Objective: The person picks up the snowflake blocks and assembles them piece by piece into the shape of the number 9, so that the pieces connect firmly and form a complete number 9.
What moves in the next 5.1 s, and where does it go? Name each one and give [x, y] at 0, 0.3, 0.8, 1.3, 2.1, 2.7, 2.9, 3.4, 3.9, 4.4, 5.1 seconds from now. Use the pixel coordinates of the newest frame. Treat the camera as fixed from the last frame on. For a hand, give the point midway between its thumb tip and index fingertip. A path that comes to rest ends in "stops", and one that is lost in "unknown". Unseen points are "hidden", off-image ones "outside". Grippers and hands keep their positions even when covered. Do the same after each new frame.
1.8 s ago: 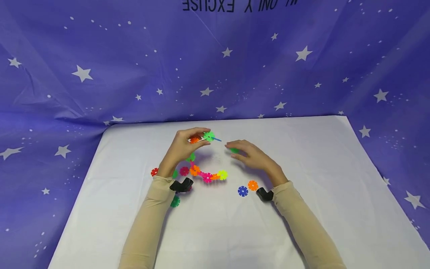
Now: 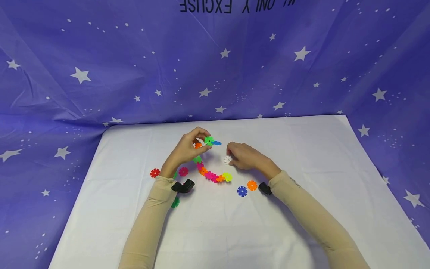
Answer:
white snowflake block: [227, 160] [225, 157] [230, 159] [234, 150] [233, 144] [231, 144] [229, 145] [221, 139] [217, 136] stops
orange snowflake block: [252, 185] [252, 185] [252, 185] [252, 185] [252, 185] [252, 185] [252, 185] [252, 185] [251, 179] [252, 165] [250, 153]
dark blue snowflake block: [242, 191] [242, 191] [242, 191] [242, 191] [242, 191] [242, 191] [242, 191] [242, 191] [241, 186] [241, 166] [241, 166]
light green snowflake block: [241, 155] [241, 155] [241, 155] [241, 155] [241, 155] [241, 155] [241, 155] [241, 155] [240, 153] [241, 143] [241, 143]
left hand: [209, 142] [209, 142] [209, 142] [215, 145] [219, 145] [220, 146] [221, 147] [212, 140] stops
right hand: [228, 160] [224, 158] [228, 159] [232, 150] [231, 145] [229, 146] [228, 146] [237, 149] [240, 169] [249, 163] [250, 154]

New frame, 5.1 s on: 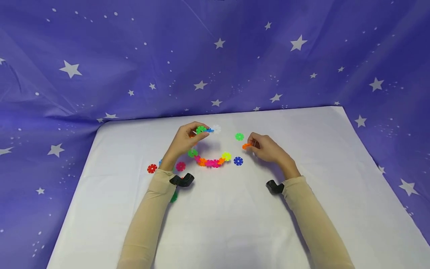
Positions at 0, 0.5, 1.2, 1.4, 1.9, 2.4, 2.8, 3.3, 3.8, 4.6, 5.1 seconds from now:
multicolored snowflake block chain: [193, 153] [192, 156] [193, 161] [196, 164] [219, 169] [217, 167] [216, 166] [203, 172] [200, 175] [203, 173] [203, 172]
white snowflake block: [216, 129] [215, 130] [213, 132] [214, 133] [218, 133] [215, 132] [213, 132] [209, 140] [209, 141] [213, 138] [213, 136]
orange snowflake block: [247, 146] [234, 134] [232, 132] [232, 133] [228, 133] [227, 134] [217, 151] [217, 151] [230, 151] [223, 140] [223, 137]
left hand: [207, 132] [209, 126] [213, 130] [213, 132] [216, 135] [216, 136] [214, 135] [207, 142] [207, 142] [212, 140] [212, 137]
right hand: [247, 148] [233, 136] [232, 133] [232, 134] [231, 135] [228, 136] [227, 137] [225, 144] [229, 149] [226, 142] [225, 141]

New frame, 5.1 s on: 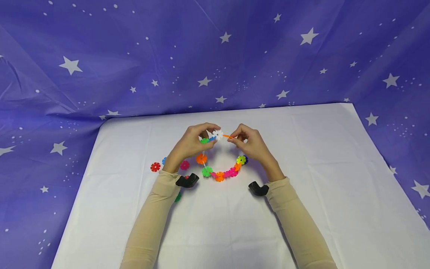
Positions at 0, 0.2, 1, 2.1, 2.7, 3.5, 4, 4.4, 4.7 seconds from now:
white snowflake block: [218, 134] [217, 134] [219, 135] [221, 133] [219, 134] [208, 133] [209, 132] stops
orange snowflake block: [228, 137] [228, 135] [229, 135] [228, 134] [227, 136] [216, 134] [217, 134] [221, 136] [221, 136]
dark blue snowflake block: [245, 159] [245, 159] [245, 159] [245, 159] [245, 159] [244, 159] [245, 142] [233, 135] [231, 136]
right hand: [230, 140] [229, 139] [228, 138] [229, 133] [230, 130] [243, 160] [247, 142] [236, 136] [235, 137]

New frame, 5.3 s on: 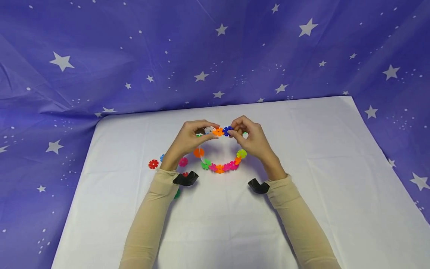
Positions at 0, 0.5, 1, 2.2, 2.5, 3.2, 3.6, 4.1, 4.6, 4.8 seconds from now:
multicolored snowflake block chain: [206, 165] [210, 162] [210, 166] [208, 166] [209, 166] [210, 166] [213, 167] [215, 167] stops
white snowflake block: [210, 131] [211, 130] [207, 130] [199, 132] [200, 131] [201, 131] [202, 132] stops
orange snowflake block: [218, 132] [219, 131] [216, 132] [208, 131] [209, 131] [210, 131] stops
dark blue snowflake block: [228, 132] [228, 131] [225, 131] [217, 128] [218, 128] stops
light green snowflake block: [243, 130] [243, 130] [243, 130] [245, 129] [239, 126] [231, 127] [230, 128] [228, 126] [226, 130] [225, 129]
right hand: [229, 131] [228, 131] [240, 123] [246, 128] [236, 128] [231, 127] [229, 128] [228, 125] [226, 129] [225, 127]

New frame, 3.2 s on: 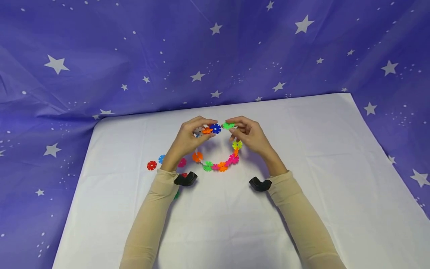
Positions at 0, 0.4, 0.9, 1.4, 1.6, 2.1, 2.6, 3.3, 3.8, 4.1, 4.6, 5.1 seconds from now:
multicolored snowflake block chain: [208, 166] [211, 167] [213, 168] [214, 167] [215, 169] [216, 167] [219, 164] stops
light green snowflake block: [228, 126] [227, 128] [225, 126] [223, 129] [222, 128] [215, 122] [220, 131] [219, 129] [219, 132] [219, 132] [220, 135] [219, 137]
left hand: [215, 129] [215, 130] [215, 129] [216, 130] [217, 129] [212, 125] [217, 133] [216, 131] [216, 134] [216, 134] [217, 137] [217, 138]
right hand: [228, 126] [226, 128] [225, 125] [223, 129] [222, 127] [235, 140] [230, 135] [228, 133] [228, 135] [229, 135] [230, 138] [230, 139]

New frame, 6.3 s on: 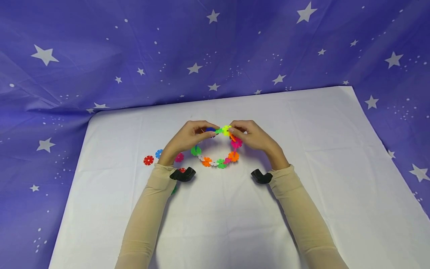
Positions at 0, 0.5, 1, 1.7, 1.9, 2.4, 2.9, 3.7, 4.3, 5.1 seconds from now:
multicolored snowflake block chain: [221, 164] [223, 166] [223, 161] [214, 157] [210, 153] [204, 150] [203, 147] [203, 146] [202, 146] [204, 155]
white snowflake block: hidden hidden hidden [208, 125] [215, 123] [225, 127] [228, 129] [227, 130] [227, 128] [222, 126]
orange snowflake block: hidden hidden hidden [214, 124] [221, 123] [230, 130] [232, 134] [231, 134] [231, 133] [227, 130]
dark blue snowflake block: [210, 131] [213, 132] [212, 130] [222, 125] [227, 125] [233, 136] [233, 140] [233, 140] [233, 139] [231, 136]
light green snowflake block: [219, 131] [221, 130] [221, 132] [229, 127] [233, 128] [236, 142] [234, 147] [234, 147] [234, 146] [234, 143]
left hand: [215, 132] [217, 132] [219, 133] [206, 125] [206, 132] [208, 134] [210, 139] [212, 141] [211, 141] [212, 137]
right hand: [229, 133] [230, 133] [228, 133] [232, 128] [236, 130] [238, 132] [233, 136] [231, 141] stops

